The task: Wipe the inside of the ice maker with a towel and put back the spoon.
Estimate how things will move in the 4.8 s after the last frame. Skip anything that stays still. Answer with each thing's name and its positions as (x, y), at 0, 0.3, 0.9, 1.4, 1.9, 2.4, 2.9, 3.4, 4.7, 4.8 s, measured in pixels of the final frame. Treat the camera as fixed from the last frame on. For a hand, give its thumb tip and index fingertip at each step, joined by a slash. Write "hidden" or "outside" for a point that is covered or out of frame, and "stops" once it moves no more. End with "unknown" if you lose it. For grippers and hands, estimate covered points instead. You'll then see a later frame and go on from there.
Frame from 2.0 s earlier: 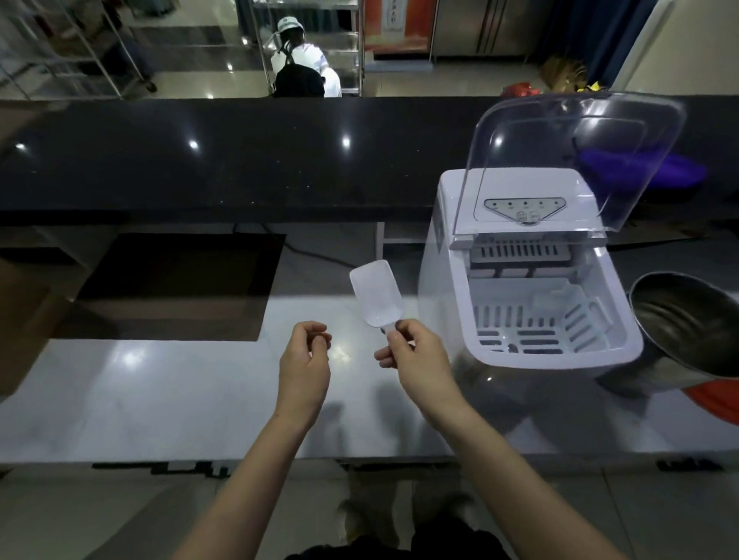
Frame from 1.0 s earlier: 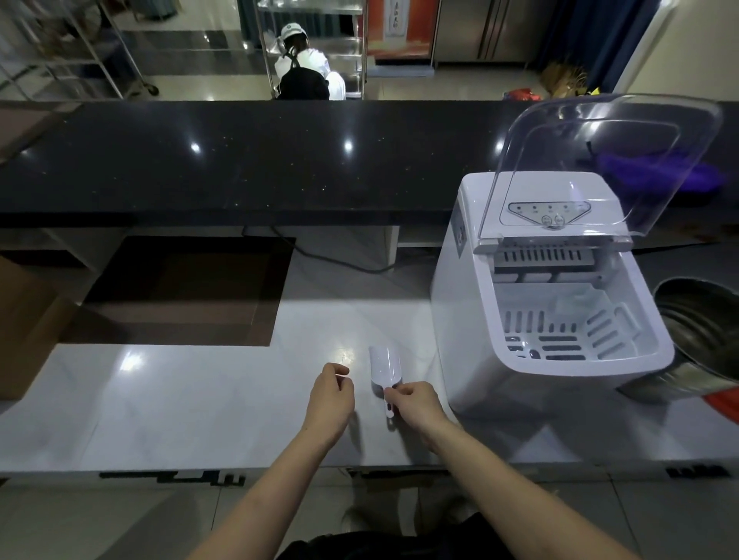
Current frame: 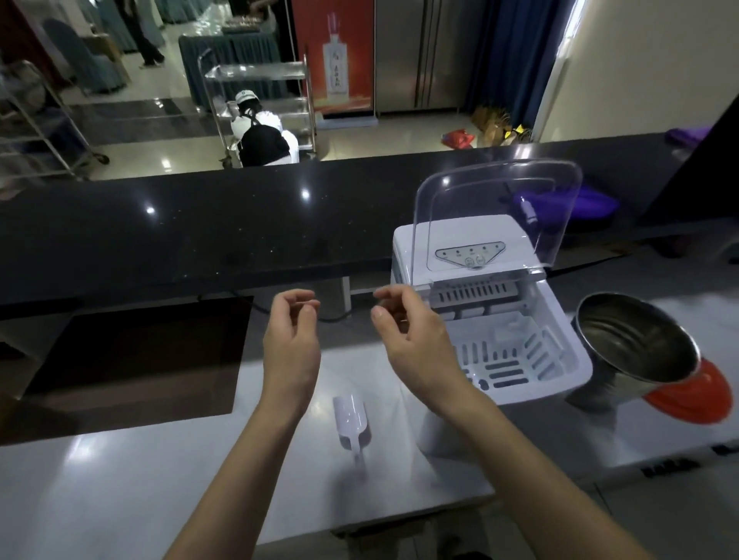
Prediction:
purple towel with black trim: (563, 207) (563, 207) (563, 207) (563, 207) (561, 207) (572, 216) (609, 198) (629, 264) (474, 357) (453, 360)
left hand: (310, 305)/(314, 297) (418, 242)/(428, 236) (607, 229)/(618, 220) (593, 244)/(600, 231) (593, 251)/(598, 237) (598, 254)/(607, 240) (551, 277)/(563, 261) (484, 330)/(492, 316) (442, 371)/(425, 327) (440, 371)/(420, 326)
right hand: (375, 308)/(374, 295) (494, 232)/(491, 219) (623, 193)/(621, 186) (556, 197)/(553, 190) (543, 211)/(539, 201) (554, 208)/(555, 209) (619, 193)/(608, 202) (642, 267)/(633, 259) (446, 377)/(451, 368) (452, 380)/(452, 371)

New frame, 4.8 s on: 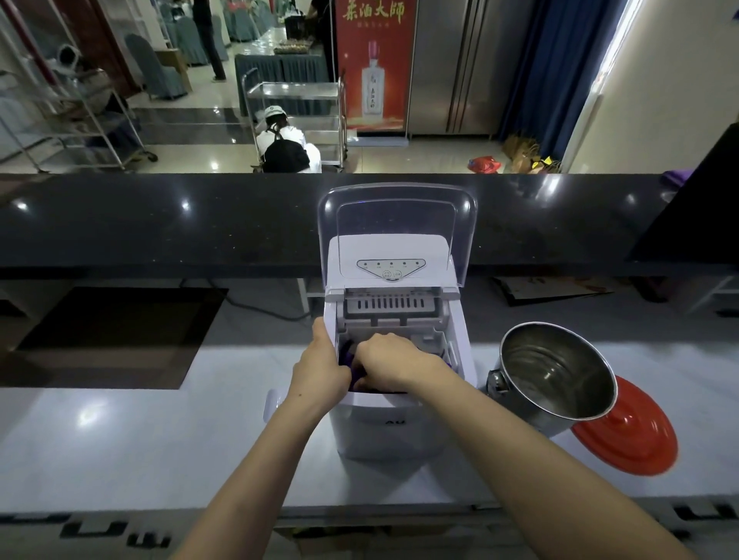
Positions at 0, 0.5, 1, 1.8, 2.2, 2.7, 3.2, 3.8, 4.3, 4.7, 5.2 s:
purple towel with black trim: (367, 365) (388, 377) (387, 378) (392, 363) (396, 351) (395, 364) (383, 377) (365, 374) (373, 375) (392, 356) (386, 349)
right hand: (357, 382)/(363, 375) (374, 385)/(353, 372) (398, 377)/(367, 390) (392, 364)/(360, 379) (391, 368)/(365, 376) (408, 359)/(377, 368) (417, 371)/(388, 386) (371, 387)/(345, 384) (381, 382)/(362, 396) (386, 364)/(384, 371) (393, 365)/(385, 376)

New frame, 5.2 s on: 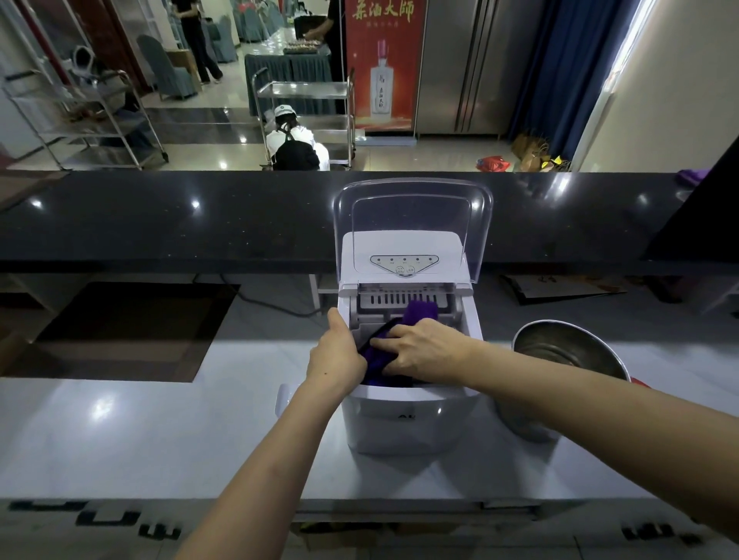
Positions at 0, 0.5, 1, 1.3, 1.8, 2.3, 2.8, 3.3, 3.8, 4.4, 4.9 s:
purple towel with black trim: (398, 344) (397, 372) (382, 368) (395, 372) (374, 363) (405, 349) (401, 369) (382, 368) (392, 354) (395, 342) (365, 302)
left hand: (349, 354)/(336, 317) (350, 352)/(337, 315) (351, 353)/(336, 316) (349, 354)/(334, 314) (348, 352)/(336, 318) (351, 354)/(336, 318) (351, 349)/(338, 318) (346, 352)/(334, 316) (351, 350)/(338, 321) (347, 339)/(353, 317) (295, 319)/(304, 309)
right hand: (406, 360)/(398, 371) (420, 376)/(394, 387) (384, 382)/(368, 390) (423, 368)/(405, 385) (389, 367)/(371, 373) (385, 358)/(385, 365) (432, 364)/(403, 381) (390, 379)/(365, 384) (394, 343)/(378, 324) (400, 326)/(390, 307) (382, 291)/(377, 266)

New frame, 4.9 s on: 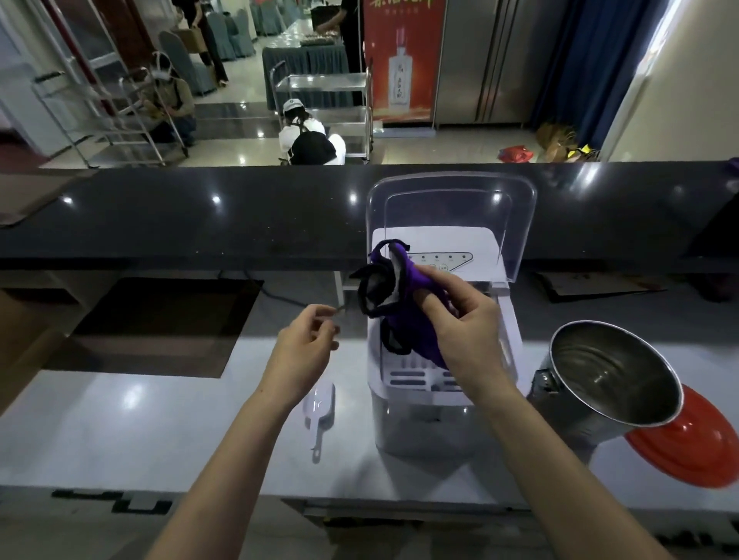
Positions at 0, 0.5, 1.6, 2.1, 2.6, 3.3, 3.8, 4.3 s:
white plastic ice scoop: (319, 408) (319, 408) (321, 407) (314, 405) (277, 389) (259, 369) (264, 368) (258, 369)
purple towel with black trim: (404, 304) (349, 306) (345, 328) (338, 330) (294, 329) (311, 400) (318, 402) (317, 393)
left hand: (328, 320)/(337, 310) (277, 361)/(289, 354) (312, 437)/(310, 445) (307, 438)/(307, 449) (262, 420)/(271, 426) (236, 397)/(246, 399) stops
right hand: (422, 293)/(417, 266) (372, 295)/(371, 271) (361, 317)/(359, 297) (356, 321)/(351, 299) (312, 327)/(305, 306) (304, 398)/(312, 385) (293, 406)/(309, 381) (294, 396)/(308, 375)

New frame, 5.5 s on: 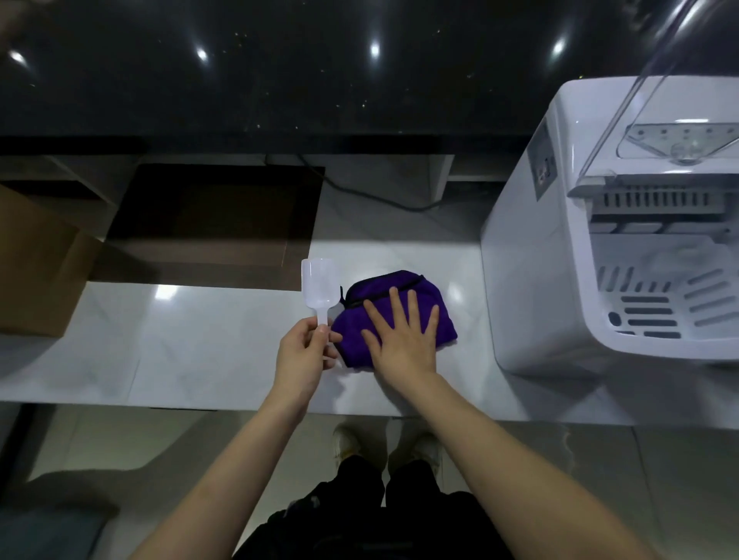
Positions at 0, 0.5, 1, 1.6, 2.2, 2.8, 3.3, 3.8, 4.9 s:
white plastic ice scoop: (321, 289) (307, 291) (311, 301) (288, 303) (356, 291) (358, 316) (357, 335) (344, 365) (466, 362)
purple towel with black trim: (393, 320) (410, 285) (401, 333) (377, 309) (432, 339) (431, 314) (431, 354) (438, 369) (684, 356)
left hand: (320, 326)/(333, 325) (306, 330)/(318, 326) (313, 339)/(326, 339) (289, 342)/(304, 341) (350, 330)/(363, 329) (353, 355)/(367, 352) (355, 376)/(369, 374) (341, 404)/(359, 406) (406, 381)/(436, 393)
right hand: (368, 327)/(373, 300) (386, 286)/(394, 262) (379, 342)/(381, 316) (351, 314)/(357, 288) (404, 343)/(411, 315) (402, 317)/(409, 291) (400, 365)/(407, 332) (411, 371)/(413, 355) (719, 378)/outside

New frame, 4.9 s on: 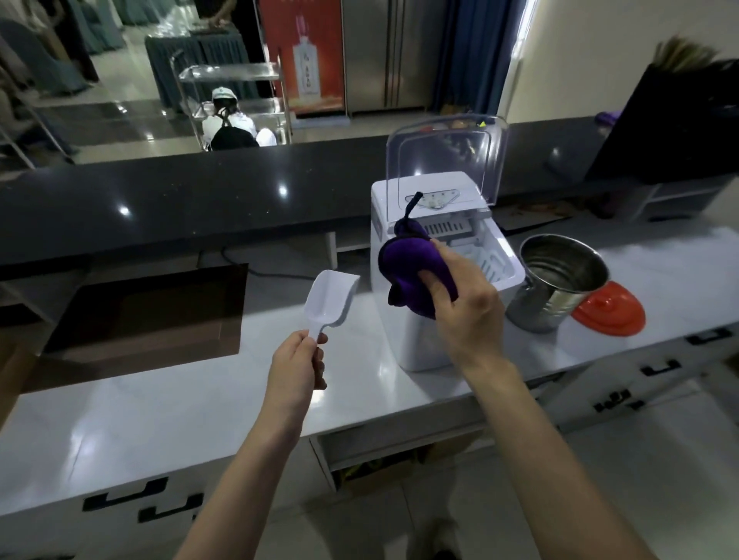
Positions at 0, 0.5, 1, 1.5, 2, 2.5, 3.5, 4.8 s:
white plastic ice scoop: (329, 303) (447, 247) (483, 256) (478, 274) (476, 279) (484, 261) (484, 261) hidden
purple towel with black trim: (416, 269) (540, 192) (575, 180) (568, 178) (556, 186) (556, 181) (554, 155) (499, 160)
left hand: (309, 341)/(328, 343) (417, 265)/(411, 262) (448, 261)/(443, 263) (445, 274)/(434, 271) (446, 272)/(441, 272) (484, 225)/(482, 229) (556, 146)/(549, 151) (472, 157)/(474, 168)
right hand: (427, 272)/(437, 240) (556, 187)/(567, 161) (589, 176)/(591, 154) (579, 172)/(581, 153) (566, 177)/(567, 161) (564, 174)/(572, 162) (556, 153)/(551, 150) (523, 158)/(518, 148)

